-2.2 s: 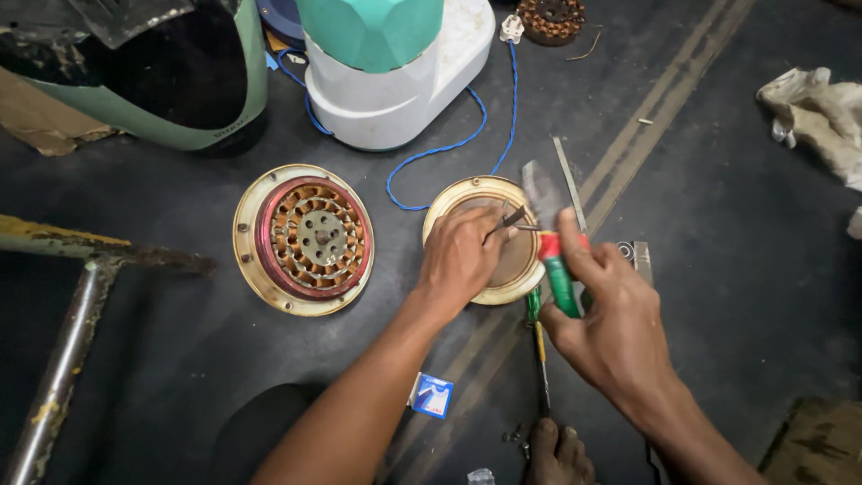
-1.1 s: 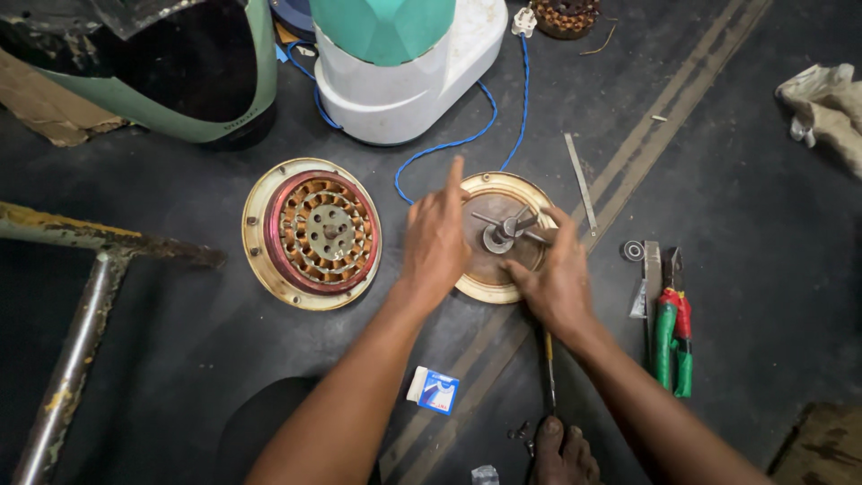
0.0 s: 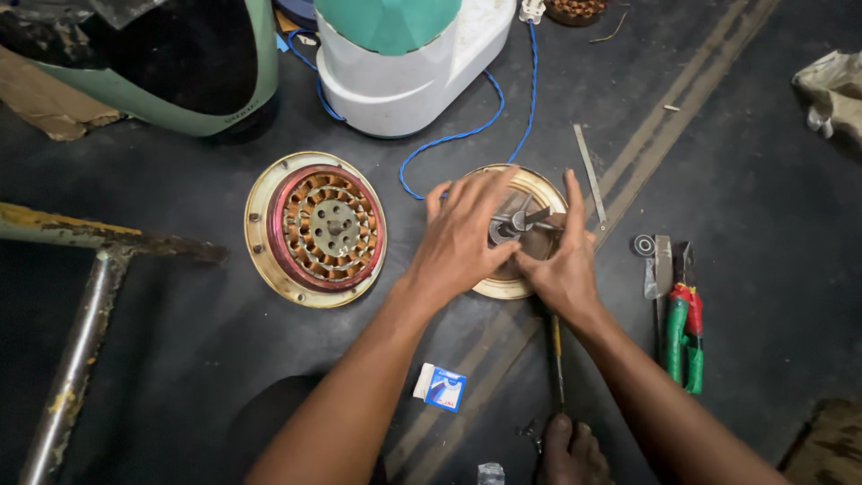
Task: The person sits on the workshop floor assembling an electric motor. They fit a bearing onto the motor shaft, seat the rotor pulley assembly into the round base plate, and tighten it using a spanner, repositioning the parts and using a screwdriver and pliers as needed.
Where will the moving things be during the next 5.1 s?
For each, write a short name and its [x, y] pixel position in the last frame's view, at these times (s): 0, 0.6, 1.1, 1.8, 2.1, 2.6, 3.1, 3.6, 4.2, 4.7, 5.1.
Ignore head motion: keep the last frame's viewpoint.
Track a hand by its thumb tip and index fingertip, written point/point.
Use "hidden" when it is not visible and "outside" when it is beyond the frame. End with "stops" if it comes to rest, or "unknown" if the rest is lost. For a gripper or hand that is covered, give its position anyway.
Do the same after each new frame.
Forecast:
cream round motor cover plate: [509, 232] [505, 229] [498, 231] [483, 230] [482, 228] [483, 227] [485, 229] [491, 225] [538, 259] [536, 270] [534, 251]
metal T-handle bearing puller: [512, 226] [524, 223] [526, 219] [502, 213] [487, 223] [487, 223] [487, 223] [497, 216] [541, 258] [546, 262] [541, 247]
green and yellow screwdriver: [556, 339] [556, 339] [556, 339] [556, 339] [556, 339] [556, 323] [635, 292] [640, 312] stops
left hand: [513, 248]/[508, 171] [523, 231]/[526, 202] [518, 227]/[523, 202] [495, 224]/[499, 196] [500, 266]/[461, 174] [504, 263]/[442, 169] [500, 257]/[440, 167] [471, 234]/[426, 185] [547, 288]/[468, 223] [546, 296]/[486, 207] [540, 285]/[483, 193]
right hand: [516, 251]/[574, 173] [544, 257]/[554, 160] [532, 242]/[530, 152] [521, 276]/[534, 233] [533, 249]/[532, 225] [520, 331]/[565, 265] [618, 296]/[646, 251] [510, 220]/[501, 211] [534, 243]/[542, 250] [547, 280]/[549, 221] [563, 254]/[518, 238]

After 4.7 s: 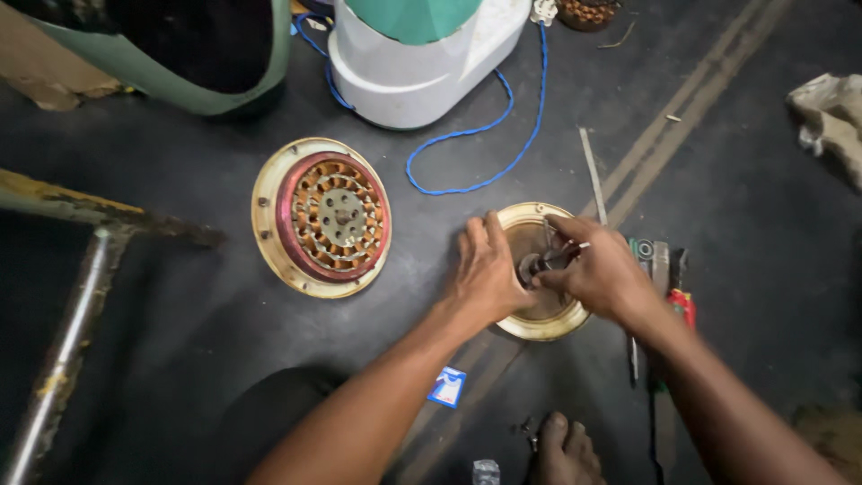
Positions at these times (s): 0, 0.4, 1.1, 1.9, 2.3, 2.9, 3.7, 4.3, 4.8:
cream round motor cover plate: [535, 271] [533, 252] [528, 235] [526, 237] [524, 237] [526, 238] stops
metal T-handle bearing puller: [544, 263] [540, 248] [550, 224] [538, 234] [535, 230] [533, 233] [536, 239] [546, 222] [545, 230]
left hand: [542, 296]/[487, 205] [537, 286]/[484, 191] [513, 231]/[465, 192] [525, 260]/[461, 193] [521, 260]/[462, 188] [523, 257]/[463, 188] [516, 269]/[481, 181] [500, 250]/[468, 196] [530, 264]/[470, 190]
right hand: [544, 281]/[549, 223] [561, 255]/[518, 238] [531, 213]/[545, 204] [553, 245]/[590, 209] [542, 236]/[531, 204] [564, 235]/[605, 171] [548, 260]/[503, 233] [561, 236]/[595, 226] [570, 242]/[576, 189]

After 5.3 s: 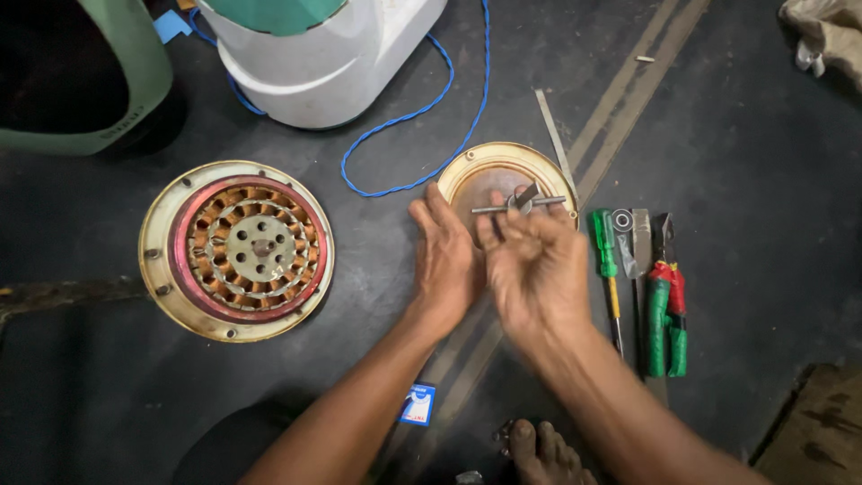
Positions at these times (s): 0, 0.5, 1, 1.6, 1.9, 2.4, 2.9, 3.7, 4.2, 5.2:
cream round motor cover plate: [506, 213] [518, 226] [520, 222] [522, 221] [527, 218] [529, 217] [528, 218] [529, 217] [533, 218] [545, 230]
metal T-handle bearing puller: [517, 206] [526, 223] [532, 220] [532, 214] [535, 218] [538, 213] [538, 217] [543, 212] [541, 215] [546, 229]
left hand: [485, 225]/[427, 185] [518, 269]/[450, 170] [529, 249]/[442, 191] [538, 246]/[451, 178] [521, 258]/[463, 170] [527, 249]/[459, 185] [533, 250]/[472, 198] [532, 229]/[466, 191] [527, 239]/[470, 196] [515, 263]/[483, 172]
right hand: [519, 213]/[538, 191] [543, 241]/[504, 221] [600, 248]/[593, 245] [536, 211]/[531, 197] [563, 225]/[498, 213] [588, 249]/[586, 221] [531, 212]/[540, 190] [606, 259]/[595, 246] [540, 190]/[542, 190] [532, 244]/[529, 234]

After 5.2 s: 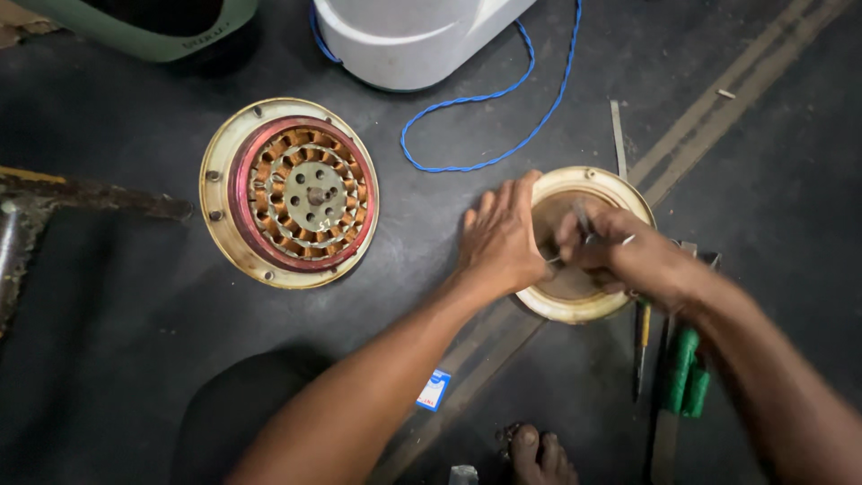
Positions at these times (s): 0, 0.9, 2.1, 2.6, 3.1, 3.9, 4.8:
metal T-handle bearing puller: [585, 242] [602, 232] [588, 244] [586, 248] [592, 249] [611, 227] [630, 204]
left hand: [543, 270]/[532, 173] [548, 239]/[518, 205] [551, 263]/[514, 188] [557, 247]/[536, 167] [538, 249]/[552, 208] [545, 226]/[541, 188] [566, 190]/[562, 198]
right hand: [568, 255]/[566, 244] [639, 242]/[621, 220] [592, 268]/[577, 226] [613, 264]/[613, 246] [582, 276]/[612, 194] [575, 252]/[661, 175] [605, 225]/[651, 181]

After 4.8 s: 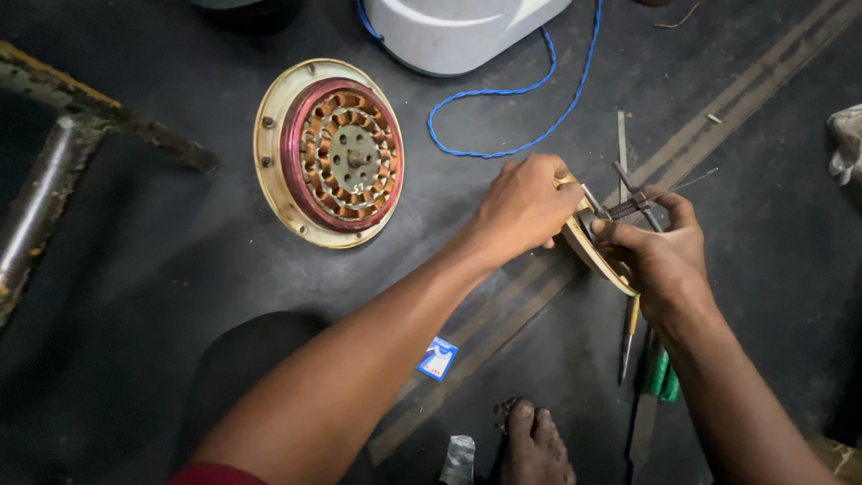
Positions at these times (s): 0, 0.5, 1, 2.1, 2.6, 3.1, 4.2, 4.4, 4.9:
cream round motor cover plate: [593, 238] [593, 234] [548, 247] [557, 247] [584, 242] [583, 245] [592, 241] [592, 240] [575, 237]
metal T-handle bearing puller: [624, 210] [620, 212] [571, 248] [578, 244] [617, 238] [613, 243] [630, 242] [629, 235] [589, 222]
left hand: [574, 187]/[567, 196] [562, 192]/[561, 203] [508, 226]/[498, 194] [522, 221]/[511, 187] [573, 208]/[560, 145] [587, 214]/[562, 151] [598, 195]/[582, 145] [587, 190]/[568, 144] [537, 179]/[541, 186]
right hand: [601, 227]/[643, 191] [597, 233]/[633, 191] [562, 258]/[594, 216] [564, 256]/[557, 227] [623, 213]/[608, 212] [627, 220]/[586, 219] [679, 205]/[601, 204] [663, 218]/[609, 214] [575, 250]/[568, 227]

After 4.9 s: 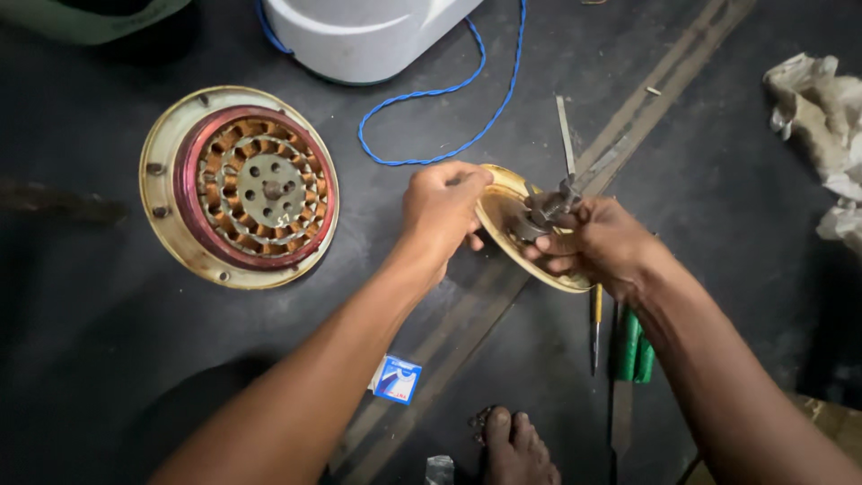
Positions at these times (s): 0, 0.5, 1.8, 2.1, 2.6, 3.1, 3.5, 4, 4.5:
cream round motor cover plate: [532, 229] [533, 212] [522, 219] [525, 215] [508, 237] [502, 245] [500, 242] [502, 244] [493, 249]
metal T-handle bearing puller: [545, 212] [540, 185] [522, 192] [523, 186] [515, 216] [505, 244] [515, 242] [520, 250] [511, 259]
left hand: [485, 176]/[491, 182] [467, 164]/[473, 172] [456, 181]/[466, 187] [455, 179]/[466, 187] [451, 197]/[461, 203] [476, 239]/[488, 197] [524, 252]/[519, 222] [524, 265]/[528, 233] [504, 270]/[514, 244]
right hand: [535, 242]/[527, 219] [538, 209]/[535, 209] [526, 215]/[534, 219] [525, 210]/[529, 212] [510, 239]/[520, 226] [519, 241]/[536, 242] [528, 228]/[557, 248] [539, 238]/[552, 260] [524, 257]/[542, 282]

